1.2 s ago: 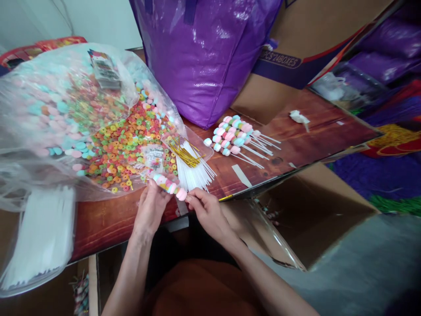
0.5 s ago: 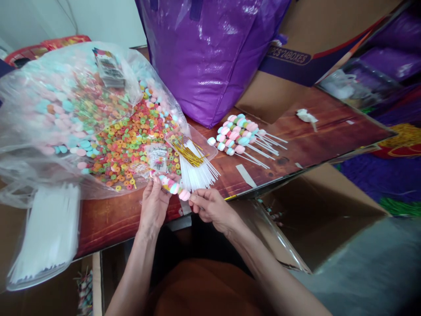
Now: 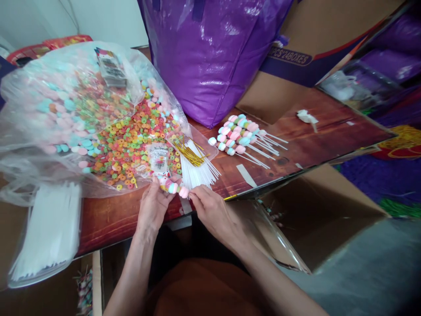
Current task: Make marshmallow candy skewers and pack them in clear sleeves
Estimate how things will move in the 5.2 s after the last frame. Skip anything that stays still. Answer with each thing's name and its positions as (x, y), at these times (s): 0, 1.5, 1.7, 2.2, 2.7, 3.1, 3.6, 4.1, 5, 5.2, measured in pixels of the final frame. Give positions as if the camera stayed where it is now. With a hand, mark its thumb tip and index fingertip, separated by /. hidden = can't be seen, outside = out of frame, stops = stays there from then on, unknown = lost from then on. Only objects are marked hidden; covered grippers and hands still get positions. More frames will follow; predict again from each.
marshmallow candy skewer: (172, 187) (175, 185) (175, 184) (176, 185) (183, 184) (191, 184) (186, 184) (175, 186) (173, 186) (170, 181)
clear printed sleeve: (152, 177) (153, 177) (152, 174) (153, 173) (160, 174) (165, 170) (164, 169) (158, 171) (161, 175) (162, 176)
left hand: (157, 174)/(167, 176) (167, 184)/(162, 185) (166, 181)/(164, 186) (169, 183)/(166, 187) (173, 177)/(177, 179) (170, 166)/(173, 167) (171, 168)/(180, 168) (163, 173)/(174, 173) (170, 177)/(180, 181) (180, 183)/(186, 185)
right hand: (191, 194)/(190, 202) (195, 193)/(192, 201) (194, 195)/(189, 200) (196, 196)/(192, 201) (203, 196)/(198, 201) (213, 193)/(207, 199) (203, 196)/(205, 208) (188, 201)/(191, 210) (188, 200)/(191, 212) (190, 196)/(184, 199)

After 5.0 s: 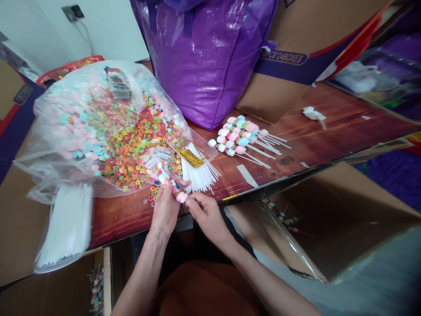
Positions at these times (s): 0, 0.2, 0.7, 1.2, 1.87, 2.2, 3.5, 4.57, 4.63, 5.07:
marshmallow candy skewer: (172, 185) (170, 181) (165, 181) (157, 177) (154, 172) (140, 172) (168, 170) (178, 172) (182, 172) (175, 171)
clear printed sleeve: (161, 176) (162, 177) (163, 179) (157, 177) (154, 172) (138, 171) (168, 168) (178, 171) (182, 171) (175, 169)
gold twist tie: hidden hidden hidden hidden hidden hidden (170, 188) hidden hidden (180, 193)
left hand: (169, 177)/(179, 181) (178, 182)/(185, 184) (172, 179)/(178, 180) (169, 181)/(174, 179) (175, 191)/(179, 181) (156, 186)/(157, 192) (170, 188)/(164, 189) (174, 188)/(176, 189) (177, 190)/(178, 188) (178, 188)/(175, 189)
right hand: (186, 199)/(189, 210) (188, 195)/(184, 198) (181, 193)/(185, 192) (181, 201)/(187, 215) (174, 185)/(176, 195) (177, 188)/(176, 197) (173, 187)/(174, 189) (180, 190)/(182, 194) (180, 189)/(181, 192) (185, 192)/(175, 191)

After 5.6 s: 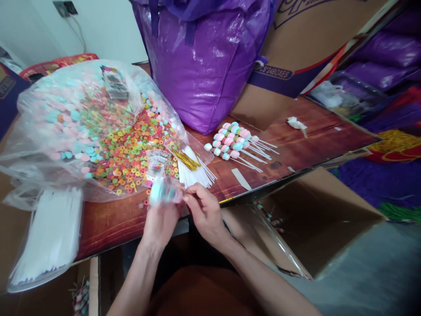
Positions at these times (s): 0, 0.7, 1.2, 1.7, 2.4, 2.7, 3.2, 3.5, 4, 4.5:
marshmallow candy skewer: (166, 191) (250, 186) hidden hidden hidden hidden hidden hidden hidden hidden
clear printed sleeve: (164, 191) (250, 185) hidden hidden hidden hidden hidden hidden hidden hidden
gold twist tie: (184, 198) (246, 207) hidden hidden hidden hidden hidden hidden hidden hidden
marshmallow candy skewer with blue end: (228, 141) (228, 141) (228, 141) (228, 141) (228, 141) (228, 141) (228, 141) (230, 142) (202, 175) (193, 189)
clear printed sleeve: hidden hidden (147, 165) (160, 178) (167, 185) (171, 187) (169, 182) (166, 179) (161, 179) (166, 183)
right hand: (188, 194)/(184, 200) (242, 209)/(238, 214) (273, 196)/(272, 195) (165, 194)/(165, 191) (185, 189)/(196, 202) (194, 183)/(204, 199) (241, 149)/(242, 150) (244, 154)/(242, 155) (231, 184)/(225, 187) (219, 193)/(216, 198)

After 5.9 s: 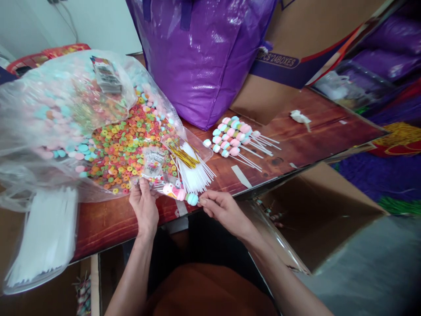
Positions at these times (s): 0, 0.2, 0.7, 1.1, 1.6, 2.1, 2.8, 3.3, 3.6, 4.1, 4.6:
marshmallow candy skewer with blue end: (180, 194) (179, 192) (170, 190) (168, 186) (166, 190) (162, 191) (155, 186) (158, 184) (158, 179) (150, 180) (140, 177)
clear printed sleeve: (158, 186) (154, 183) (154, 180) (158, 179) (159, 185) (158, 188) (155, 185) (159, 184) (159, 179) (152, 181) (144, 179)
left hand: (143, 177)/(148, 178) (151, 177)/(156, 177) (161, 180)/(166, 183) (171, 184)/(175, 185) (149, 175)/(159, 176) (153, 176)/(161, 180) (160, 180)/(166, 181) (166, 187)/(171, 185) (172, 190)/(179, 192) (163, 188)/(169, 191) (163, 190)/(165, 187)
right hand: (199, 199)/(205, 210) (199, 198)/(204, 210) (192, 202)/(190, 211) (185, 198)/(185, 207) (183, 199)/(185, 210) (181, 200)/(182, 211) (180, 202)/(183, 209) (179, 214)/(183, 227) (178, 208)/(182, 223) (173, 204)/(179, 218) (165, 196)/(166, 203)

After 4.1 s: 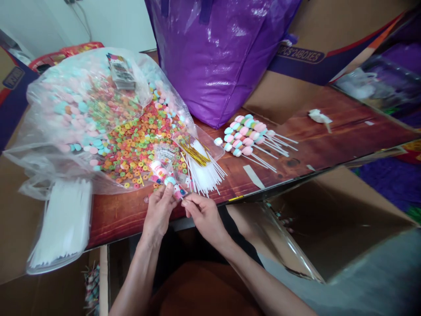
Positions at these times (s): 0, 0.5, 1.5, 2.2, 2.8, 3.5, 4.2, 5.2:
marshmallow candy skewer with blue end: (163, 176) (154, 172) (156, 165) (174, 164) (181, 167) (190, 170) (185, 173) hidden
clear printed sleeve: (164, 177) (156, 174) (156, 164) (174, 162) (181, 165) (191, 167) (184, 171) hidden
gold twist tie: hidden hidden hidden (169, 184) (172, 185) (185, 190) (191, 197) hidden
left hand: (176, 184)/(180, 188) (175, 186)/(177, 184) (162, 182)/(163, 188) (175, 181)/(168, 182) (177, 183)/(174, 191) (186, 189)/(183, 189) unknown
right hand: (185, 201)/(190, 215) (177, 192)/(178, 200) unknown

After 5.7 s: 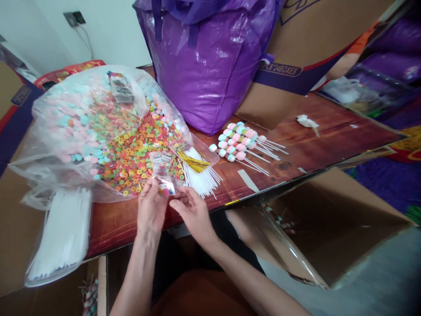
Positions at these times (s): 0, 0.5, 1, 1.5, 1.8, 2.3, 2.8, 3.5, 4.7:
marshmallow candy skewer: (232, 150) (232, 150) (232, 150) (232, 150) (232, 150) (230, 151) (203, 188) (193, 198) (182, 195)
clear printed sleeve: (164, 181) (164, 189) (172, 192) (182, 186) (177, 183) (170, 182) (166, 183) (164, 187) (165, 181)
left hand: (158, 178)/(157, 182) (173, 188)/(170, 189) (170, 187)/(165, 187) (171, 182)/(168, 184) (166, 178)/(164, 184) (157, 179)/(158, 185) (154, 179)/(157, 185) (154, 183)/(157, 182) (168, 183)/(173, 182)
right hand: (174, 200)/(175, 192) (185, 194)/(192, 206) (195, 188)/(203, 202) (205, 178)/(213, 196) (242, 155)/(243, 156) (246, 165)/(242, 167) (231, 197)/(227, 202) (218, 204)/(216, 214) (199, 212)/(201, 222)

